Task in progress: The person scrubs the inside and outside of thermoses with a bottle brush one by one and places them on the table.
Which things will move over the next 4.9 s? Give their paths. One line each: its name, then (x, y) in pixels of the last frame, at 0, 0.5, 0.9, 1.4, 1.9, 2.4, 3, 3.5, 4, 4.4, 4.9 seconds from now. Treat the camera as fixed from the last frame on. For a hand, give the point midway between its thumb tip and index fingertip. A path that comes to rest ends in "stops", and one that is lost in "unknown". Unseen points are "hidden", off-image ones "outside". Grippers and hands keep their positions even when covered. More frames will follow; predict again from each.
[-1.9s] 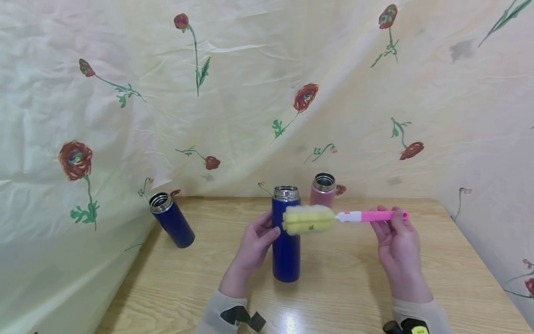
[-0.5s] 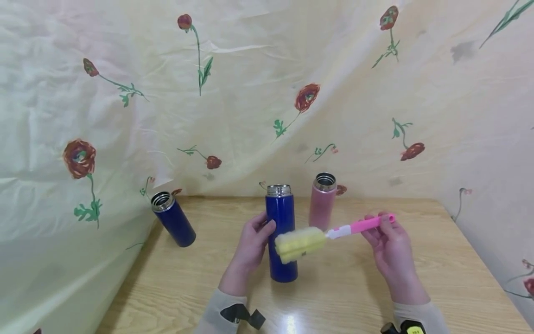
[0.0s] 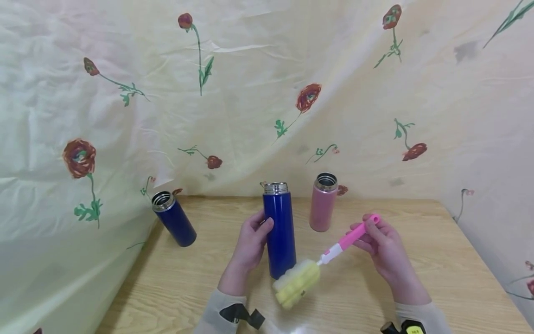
bottle brush with pink handle and yellow sponge: (328, 256) (344, 229) (351, 218) (351, 216) (354, 212) (350, 215) (338, 247) (339, 246) (354, 220) (359, 216) (361, 215)
blue thermos: (280, 232) (287, 237) (292, 240) (295, 239) (295, 238) (294, 237) (284, 231) (286, 233) (293, 243) stops
left hand: (285, 213) (292, 218) (295, 217) (296, 217) (298, 217) (295, 216) (284, 210) (287, 211) (300, 222) (307, 228) (302, 224)
right hand: (373, 222) (396, 214) (410, 214) (415, 214) (420, 215) (409, 214) (385, 218) (388, 216) (413, 213) (422, 213) (422, 213)

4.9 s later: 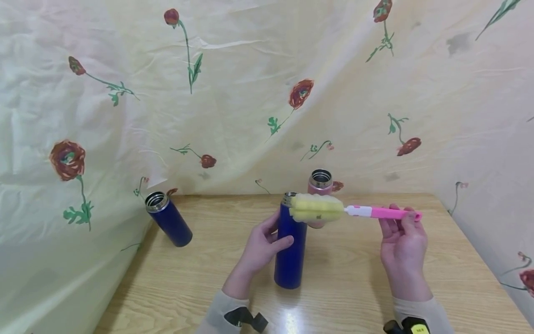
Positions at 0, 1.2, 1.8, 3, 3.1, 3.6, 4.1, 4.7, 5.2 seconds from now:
bottle brush with pink handle and yellow sponge: (355, 211) (328, 254) (351, 220) (344, 222) (343, 222) (335, 251) (345, 227) (351, 219) (352, 216)
blue thermos: (291, 242) (276, 231) (289, 244) (288, 242) (285, 239) (279, 235) (286, 241) (288, 242) (292, 244)
left hand: (297, 221) (280, 211) (294, 223) (293, 222) (290, 220) (284, 217) (289, 219) (297, 223) (297, 224)
right hand: (416, 208) (374, 216) (410, 208) unknown

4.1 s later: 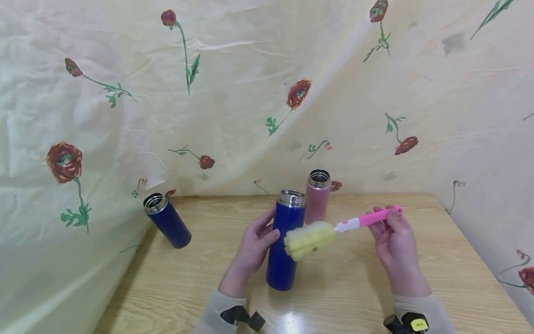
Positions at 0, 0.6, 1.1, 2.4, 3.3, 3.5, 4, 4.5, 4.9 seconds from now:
bottle brush with pink handle and yellow sponge: (345, 226) (350, 218) (351, 215) (324, 254) (326, 252) (326, 249) (344, 241) (364, 246) (362, 245)
blue thermos: (285, 241) (290, 242) (294, 244) (276, 211) (280, 215) (279, 216) (276, 215) (279, 208) (277, 200)
left hand: (289, 218) (296, 223) (297, 224) (276, 190) (277, 194) (278, 194) (273, 196) (281, 195) (281, 189)
right hand: (397, 208) (411, 208) (414, 208) (379, 236) (380, 233) (382, 233) (406, 230) (431, 237) (430, 237)

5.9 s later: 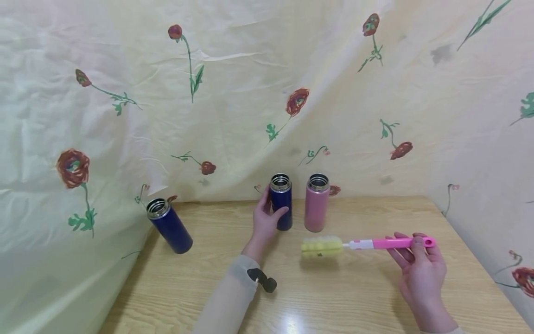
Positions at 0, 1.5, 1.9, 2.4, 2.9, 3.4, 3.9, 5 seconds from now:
bottle brush with pink handle and yellow sponge: (360, 245) (240, 189) (218, 179) (195, 167) (177, 174) (165, 190) (175, 205) (237, 215)
blue thermos: (282, 203) (266, 199) stops
blue thermos: (170, 226) (170, 225) (170, 226) (179, 228) (184, 230) (184, 229) (187, 229) (224, 223)
left hand: (286, 195) (169, 223) (171, 223) (180, 225) (186, 226) (186, 226) (189, 225) (237, 224)
right hand: (425, 234) (289, 147) (260, 137) (224, 126) (186, 137) (161, 163) (174, 197) (258, 200)

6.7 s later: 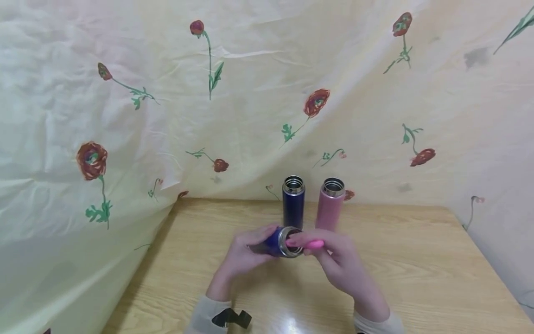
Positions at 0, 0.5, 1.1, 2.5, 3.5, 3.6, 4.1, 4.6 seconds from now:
bottle brush with pink handle and yellow sponge: (290, 243) (285, 233) (304, 229) (288, 224) (307, 233) (307, 237) (288, 245) (285, 233)
blue thermos: (275, 241) (269, 233) (263, 230) (259, 224) (265, 236) (265, 239) (268, 244) (269, 237)
left hand: (284, 243) (281, 237) (275, 233) (272, 227) (273, 238) (274, 240) (276, 245) (279, 239)
right hand: (314, 242) (307, 229) (363, 225) (337, 218) (371, 229) (371, 234) (336, 248) (308, 229)

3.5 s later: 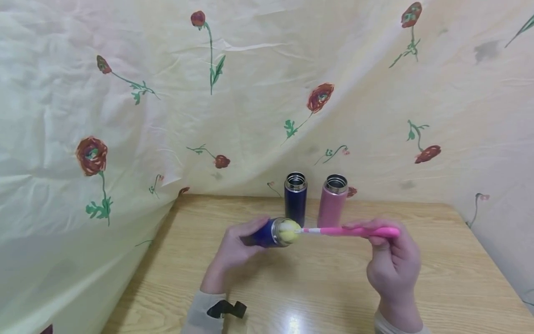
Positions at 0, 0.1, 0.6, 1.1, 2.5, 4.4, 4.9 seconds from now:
bottle brush with pink handle and yellow sponge: (310, 231) (311, 235) (292, 244) (287, 231) (314, 224) (351, 222) (345, 217)
blue thermos: (267, 234) (267, 236) (270, 241) (271, 234) (264, 228) (251, 223) (262, 227)
left hand: (276, 235) (276, 238) (278, 243) (281, 237) (274, 230) (263, 224) (270, 227)
right hand: (377, 227) (377, 233) (341, 247) (311, 227) (384, 211) (449, 217) (435, 214)

